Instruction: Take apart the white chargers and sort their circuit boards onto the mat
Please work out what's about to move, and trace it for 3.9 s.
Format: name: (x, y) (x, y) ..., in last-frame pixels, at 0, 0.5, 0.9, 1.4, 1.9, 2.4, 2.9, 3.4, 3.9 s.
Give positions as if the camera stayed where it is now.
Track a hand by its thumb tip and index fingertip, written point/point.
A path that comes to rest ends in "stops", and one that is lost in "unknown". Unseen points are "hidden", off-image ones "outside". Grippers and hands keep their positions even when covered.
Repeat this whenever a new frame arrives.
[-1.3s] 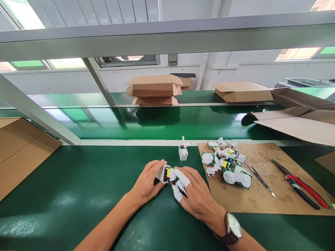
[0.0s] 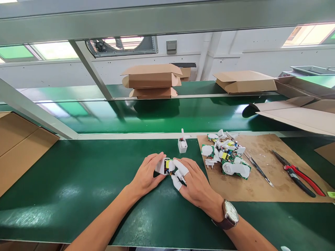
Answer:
white charger casing with ports: (160, 166) (164, 170) (167, 166) (164, 170) (159, 172) (159, 172) (160, 168) (167, 173) (169, 174)
left hand: (164, 170)/(163, 154) (164, 176)/(165, 155) (167, 180)/(159, 151) (169, 181)/(158, 152) (162, 175)/(164, 161) (161, 175)/(164, 160) (167, 178)/(160, 154) (170, 179)/(162, 162) (168, 179)/(163, 162)
right hand: (181, 175)/(172, 159) (174, 178)/(165, 169) (175, 173)/(167, 170) (175, 176)/(167, 173) (175, 178)/(166, 173) (170, 175)/(167, 169) (172, 177)/(163, 170) (168, 172)/(162, 167) (169, 172)/(163, 163)

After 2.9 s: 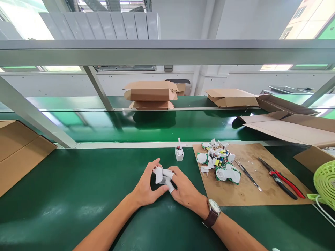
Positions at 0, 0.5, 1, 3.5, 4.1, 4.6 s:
white charger casing with ports: (159, 175) (166, 179) (167, 180) (161, 172) (160, 175) (160, 176)
metal tweezers: (248, 175) (248, 175) (248, 175) hidden (180, 170) (178, 171)
left hand: (166, 185)/(159, 160) (168, 185)/(162, 168) (167, 185)/(163, 168) (162, 177)/(161, 164) (161, 176)/(163, 165) (162, 177)/(163, 166)
right hand: (170, 184)/(162, 176) (167, 177)/(161, 173) (167, 177)/(162, 170) (181, 177)/(181, 176) (167, 172)/(165, 172) (168, 171)/(164, 174)

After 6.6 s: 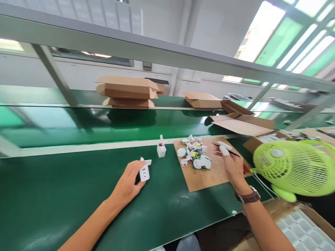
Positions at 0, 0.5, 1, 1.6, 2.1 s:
metal tweezers: (226, 149) (221, 161) (216, 167) (216, 172) (216, 172)
right hand: (218, 146)/(215, 143) (215, 161)/(214, 157) (214, 168)/(211, 167) (214, 162)/(210, 157) (155, 171)/(150, 171)

